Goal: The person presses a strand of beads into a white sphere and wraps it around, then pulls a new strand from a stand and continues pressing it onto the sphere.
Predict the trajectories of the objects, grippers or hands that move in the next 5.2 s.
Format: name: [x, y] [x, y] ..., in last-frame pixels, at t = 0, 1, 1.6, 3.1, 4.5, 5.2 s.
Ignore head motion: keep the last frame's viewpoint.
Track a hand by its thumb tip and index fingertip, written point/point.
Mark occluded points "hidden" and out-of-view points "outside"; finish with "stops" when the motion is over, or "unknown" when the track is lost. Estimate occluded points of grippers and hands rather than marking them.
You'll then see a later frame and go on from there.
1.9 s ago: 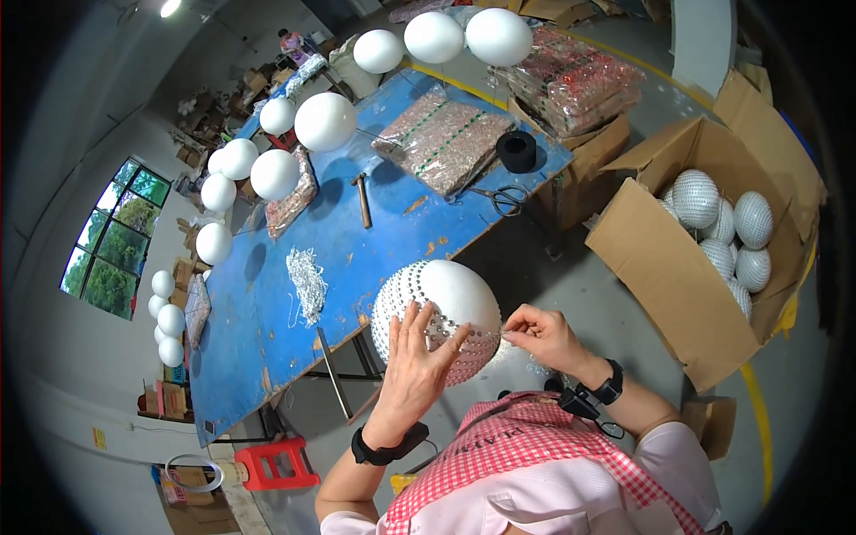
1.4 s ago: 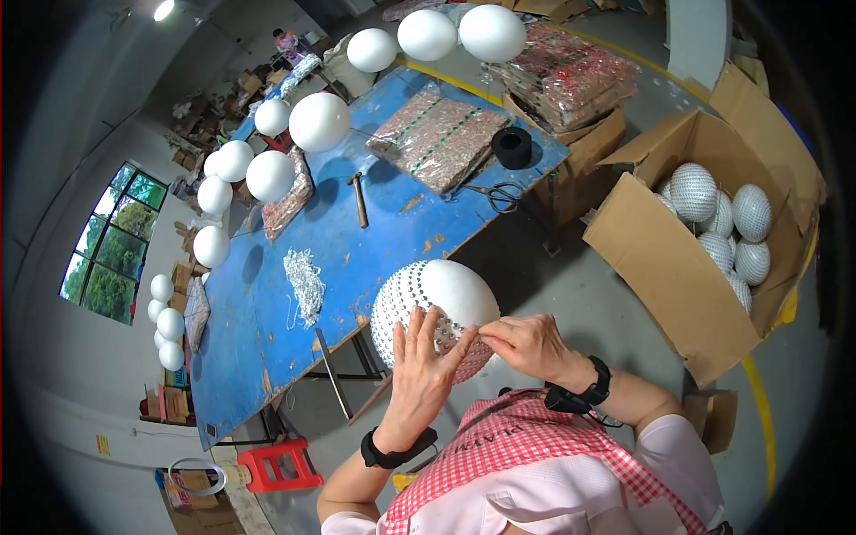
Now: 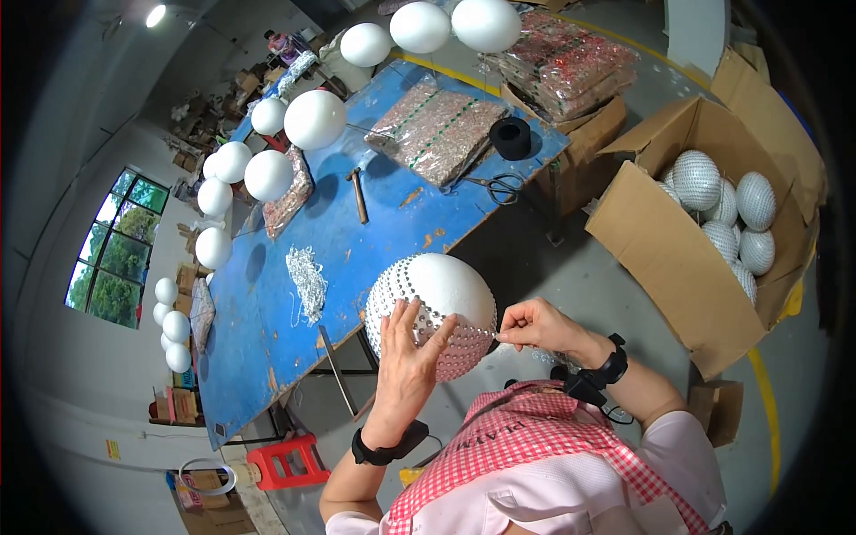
silver bead strand: [491, 334] [479, 322] [484, 315] [486, 310] [497, 315] [492, 319]
left hand: [431, 350]/[454, 318] [432, 341]/[431, 299] [431, 340]/[436, 307] [450, 327]/[459, 293] [464, 335]/[469, 300] [475, 346]/[477, 302]
right hand: [501, 340]/[506, 344] [486, 323]/[497, 328] [489, 315]/[498, 316] [486, 304]/[494, 307] [493, 314]/[505, 318] [499, 318]/[514, 322]

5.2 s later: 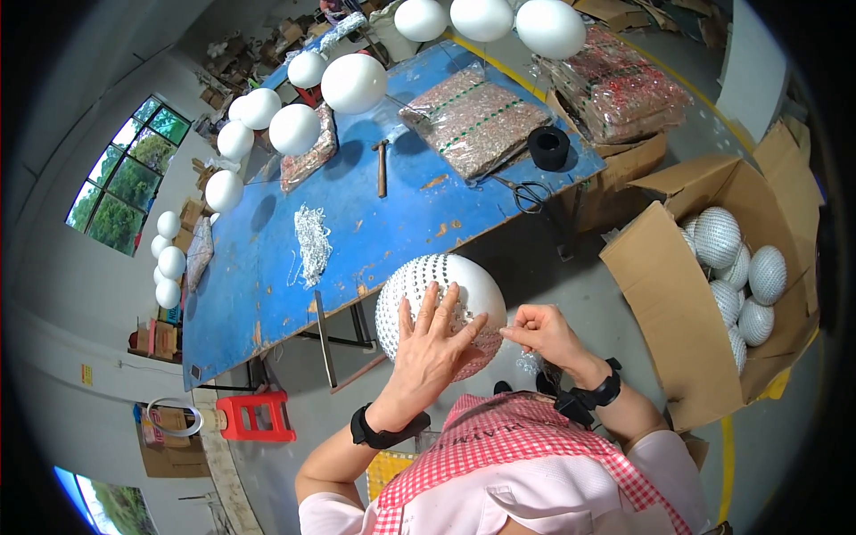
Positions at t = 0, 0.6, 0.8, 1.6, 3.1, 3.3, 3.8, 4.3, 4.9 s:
silver bead strand: [496, 332] [492, 329] [494, 330] [492, 335] [489, 339] [487, 338] [487, 341] [479, 334] [481, 332]
left hand: [473, 354]/[486, 313] [464, 350]/[475, 307] [467, 351]/[481, 311] [471, 360]/[485, 325] [460, 355]/[476, 322] [451, 352]/[472, 327] [439, 348]/[470, 326] [461, 352]/[461, 304] [447, 347]/[464, 316]
right hand: [503, 333]/[516, 340] [496, 329]/[508, 337] [490, 329]/[502, 337] [497, 336]/[509, 344] [495, 338]/[504, 340] [492, 340]/[502, 341] [492, 345]/[505, 351] [484, 335]/[499, 338] [486, 333]/[496, 338]

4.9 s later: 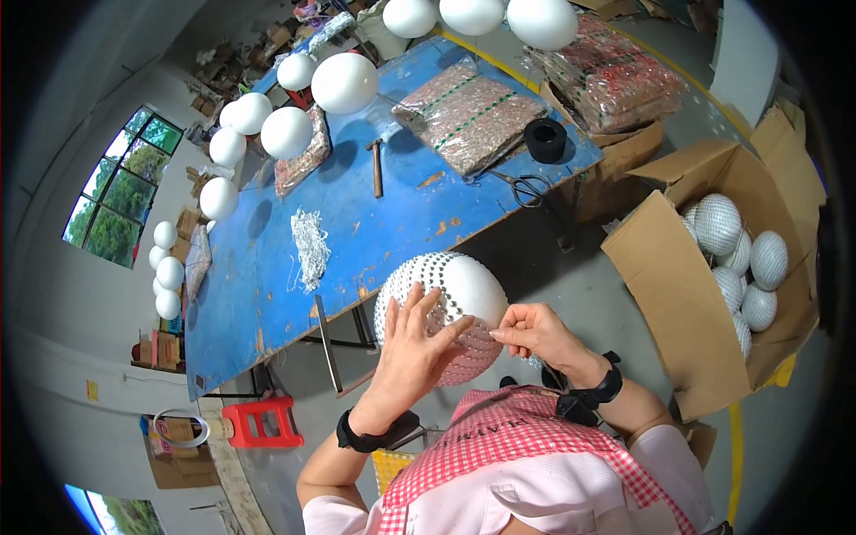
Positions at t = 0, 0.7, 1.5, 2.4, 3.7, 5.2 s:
silver bead strand: [487, 333] [485, 332] [479, 309] [474, 315] [505, 310] [505, 315]
left hand: [453, 350]/[469, 319] [454, 344]/[470, 310] [461, 332]/[463, 293] [452, 330]/[463, 303] [457, 324]/[468, 296] [468, 343]/[473, 303]
right hand: [493, 335]/[502, 339] [492, 337]/[500, 332] [495, 327]/[476, 310] [486, 322]/[483, 311] [506, 307]/[514, 311] [511, 315]/[516, 319]

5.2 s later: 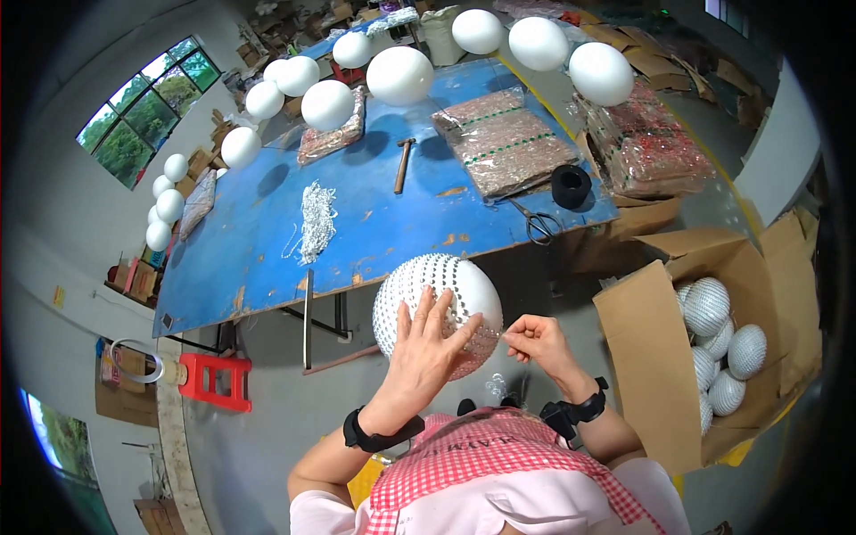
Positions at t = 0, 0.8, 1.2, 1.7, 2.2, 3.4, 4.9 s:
left hand: [460, 351]/[477, 315] [454, 336]/[477, 310] [458, 334]/[477, 307] [445, 334]/[478, 314] [454, 341]/[480, 317] [468, 347]/[486, 322] [462, 352]/[481, 313]
right hand: [505, 335]/[508, 341] [507, 350]/[512, 358] [510, 352]/[513, 362] [499, 338]/[503, 352] [499, 343]/[502, 356] [497, 340]/[504, 360] [496, 339]/[506, 350]

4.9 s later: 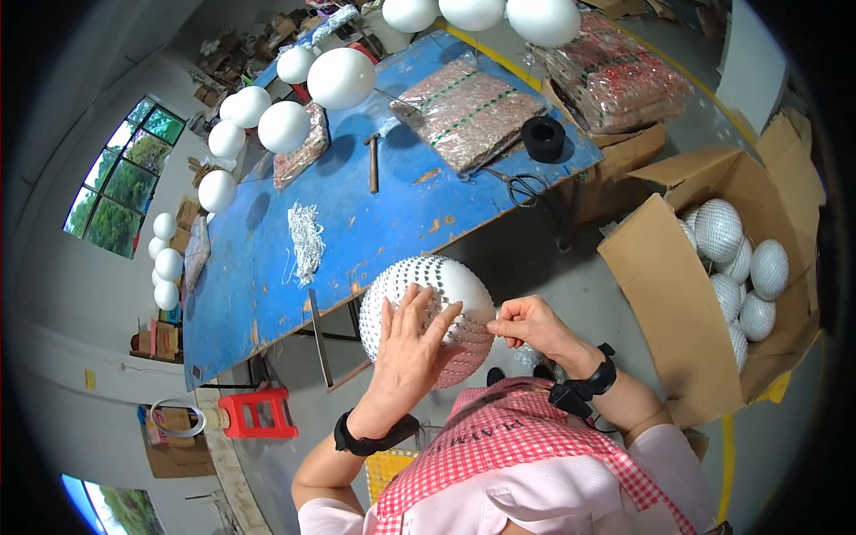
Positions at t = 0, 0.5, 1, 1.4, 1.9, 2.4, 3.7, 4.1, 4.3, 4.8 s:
silver bead strand: [483, 325] [480, 329] [474, 332] [479, 342] [481, 337] [479, 335] [482, 333] [475, 330] [468, 328] [474, 326]
left hand: [451, 348]/[459, 305] [458, 357]/[450, 306] [435, 351]/[427, 303] [448, 355]/[466, 316] [444, 358]/[471, 324] [425, 359]/[467, 328] [441, 362]/[456, 314] [427, 358]/[433, 313] [430, 359]/[434, 314] [435, 352]/[451, 314]
right hand: [487, 325]/[501, 335] [485, 330]/[500, 339] [480, 330]/[495, 341] [482, 344]/[495, 356] [484, 337]/[496, 345] [487, 339]/[504, 344] [478, 334]/[496, 337] [481, 329]/[494, 331] [475, 329]/[488, 332] [480, 327]/[487, 328]

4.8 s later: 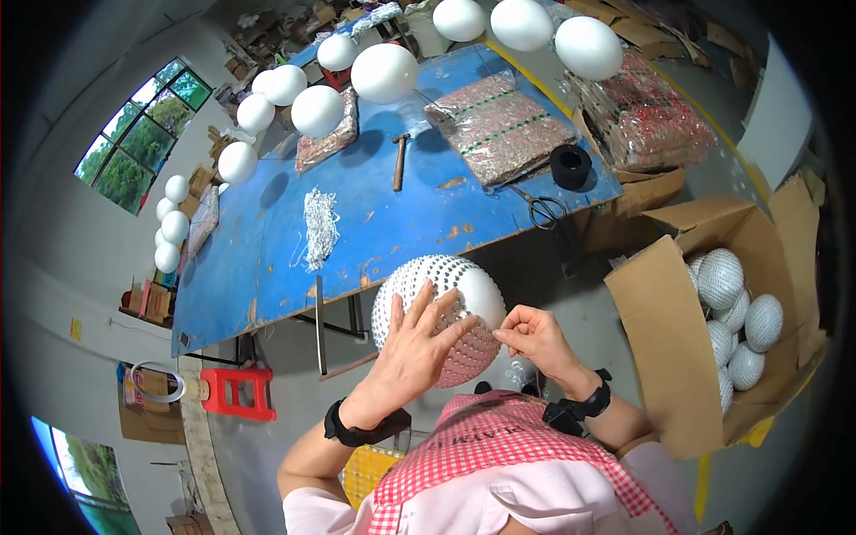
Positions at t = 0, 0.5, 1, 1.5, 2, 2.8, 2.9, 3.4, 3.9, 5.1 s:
silver bead strand: [491, 332] [490, 330] [490, 323] [489, 319] [486, 320] [481, 309] [482, 308] [481, 300] [487, 299] [494, 312]
left hand: [451, 352]/[473, 318] [454, 345]/[477, 314] [455, 339]/[481, 315] [471, 344]/[481, 299] [446, 325]/[475, 299] [457, 329]/[466, 291] [459, 330]/[470, 293] [467, 335]/[469, 292] [466, 337]/[465, 286] [472, 354]/[464, 296]
right hand: [496, 334]/[502, 336] [497, 332]/[503, 336] [503, 336]/[496, 318] [502, 336]/[488, 318] [496, 329]/[490, 315] [501, 325]/[487, 310] [502, 323]/[487, 308] [504, 314]/[490, 299] [506, 317]/[493, 301] [509, 331]/[501, 312]

